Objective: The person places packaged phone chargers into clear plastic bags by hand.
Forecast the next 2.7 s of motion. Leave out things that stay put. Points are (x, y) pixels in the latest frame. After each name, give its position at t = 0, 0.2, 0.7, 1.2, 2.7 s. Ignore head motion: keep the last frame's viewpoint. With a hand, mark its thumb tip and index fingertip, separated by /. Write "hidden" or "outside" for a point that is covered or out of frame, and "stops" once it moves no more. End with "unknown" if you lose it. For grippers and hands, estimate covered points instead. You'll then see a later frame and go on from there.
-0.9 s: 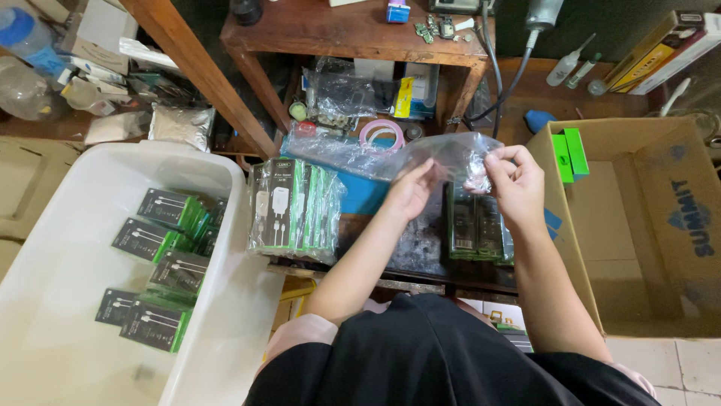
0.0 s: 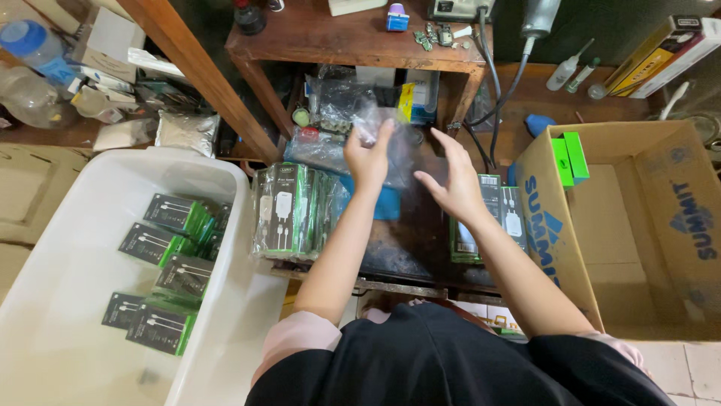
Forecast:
clear plastic bag: (381, 141) (406, 137) (471, 117) (463, 127) (414, 198)
green and black charger box: (465, 226) (465, 226) (465, 226) (465, 226) (521, 161)
left hand: (387, 124)/(377, 120) (412, 137)/(398, 132) (351, 111)/(344, 120) (455, 141)/(450, 115) (413, 211)/(411, 196)
right hand: (419, 174)/(438, 130) (420, 147)/(431, 125) (496, 123)/(495, 119) (488, 143)/(486, 136) (499, 183)/(522, 151)

